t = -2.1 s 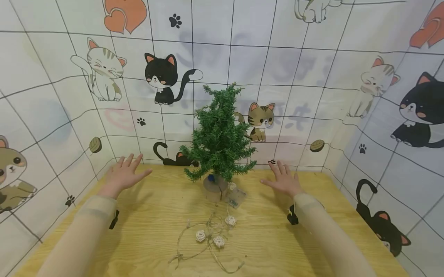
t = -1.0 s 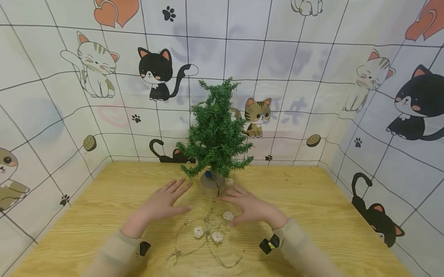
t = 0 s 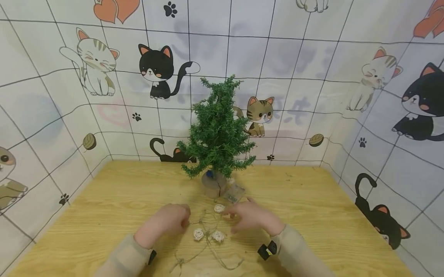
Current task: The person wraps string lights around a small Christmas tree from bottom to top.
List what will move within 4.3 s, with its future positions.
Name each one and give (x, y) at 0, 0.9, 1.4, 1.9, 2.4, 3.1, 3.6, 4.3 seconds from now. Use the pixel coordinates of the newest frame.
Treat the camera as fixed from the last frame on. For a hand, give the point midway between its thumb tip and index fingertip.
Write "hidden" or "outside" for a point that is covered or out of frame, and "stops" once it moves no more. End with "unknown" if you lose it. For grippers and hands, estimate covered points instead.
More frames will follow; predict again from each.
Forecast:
string lights with white woven balls: (210, 227) (203, 212) (198, 208) (192, 208) (193, 207) (203, 203) (213, 209) (207, 210)
left hand: (186, 226) (170, 201) (176, 195) (184, 194) (183, 193) (163, 206) (178, 208) (207, 203)
right hand: (230, 224) (255, 209) (238, 200) (208, 197) (214, 205) (234, 183) (233, 180) (205, 196)

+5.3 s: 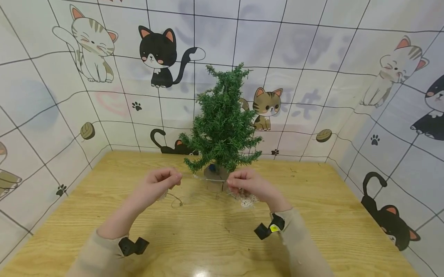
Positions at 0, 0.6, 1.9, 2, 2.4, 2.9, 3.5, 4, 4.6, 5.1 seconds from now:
string lights with white woven balls: (212, 181) (200, 170) (193, 205) (192, 206) (198, 211) (178, 200) (140, 178) (121, 176) (127, 171) (123, 175)
left hand: (182, 182) (149, 160) unknown
right hand: (232, 187) (242, 197) (219, 218) (215, 220) (207, 218) (205, 213) (215, 185) (185, 163) (177, 176) (178, 175)

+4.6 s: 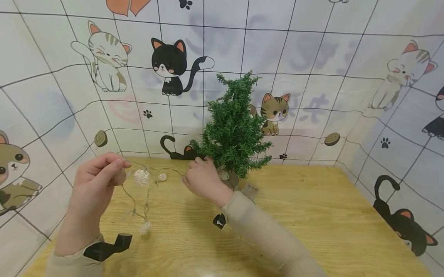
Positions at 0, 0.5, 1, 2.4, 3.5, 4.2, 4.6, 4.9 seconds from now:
string lights with white woven balls: (143, 177) (141, 181) (146, 184) (172, 197) (204, 171) (219, 131) (226, 119) (233, 105)
left hand: (128, 165) (127, 165) (134, 165) (133, 163) (139, 136) (146, 102) (156, 93) (175, 94)
right hand: (189, 181) (190, 180) (153, 210) (219, 215) (261, 185) (279, 143) (286, 124) (294, 104)

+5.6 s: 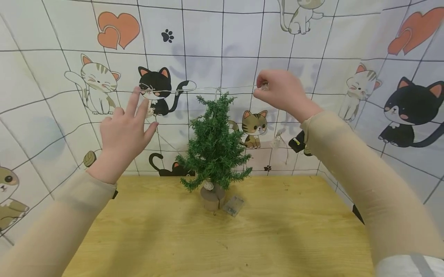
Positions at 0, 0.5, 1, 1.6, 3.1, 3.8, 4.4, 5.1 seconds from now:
string lights with white woven balls: (207, 90) (206, 88) (204, 90) (203, 108) (250, 147) (254, 157) stops
left hand: (153, 111) (159, 111) (158, 119) (166, 133) (190, 145) (181, 152) (186, 167) (184, 162)
right hand: (262, 90) (258, 84) (257, 82) (264, 96) (315, 147) (322, 174) (315, 181) (304, 178)

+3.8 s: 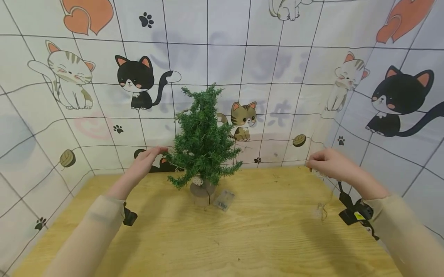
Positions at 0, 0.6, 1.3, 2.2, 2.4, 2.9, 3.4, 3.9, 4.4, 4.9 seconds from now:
string lights with white woven balls: (243, 152) (242, 151) (242, 150) (246, 154) (253, 154) (249, 153) (227, 192) (202, 190) (196, 180) (186, 170)
left hand: (167, 148) (173, 163) (170, 158) (204, 183) (228, 203) (229, 208) (236, 211) (207, 219) (192, 207) (182, 191)
right hand: (311, 167) (305, 174) (293, 172) (283, 173) (282, 156) (270, 162) (228, 186) (234, 167) (230, 158) (225, 168)

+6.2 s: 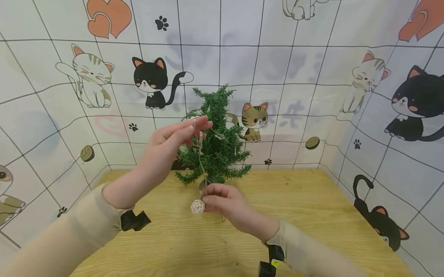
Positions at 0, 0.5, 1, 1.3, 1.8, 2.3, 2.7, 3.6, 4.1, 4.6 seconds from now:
string lights with white woven balls: (202, 158) (215, 142) (212, 127) (212, 130) (209, 138) (203, 135) (199, 124) (187, 118) (191, 120) (192, 123)
left hand: (203, 122) (199, 109) (190, 112) (182, 128) (177, 141) (169, 139) (163, 133) (165, 127) (173, 127) (175, 128)
right hand: (204, 200) (233, 168) (263, 135) (261, 131) (252, 137) (251, 119) (249, 79) (225, 50) (224, 63) (225, 71)

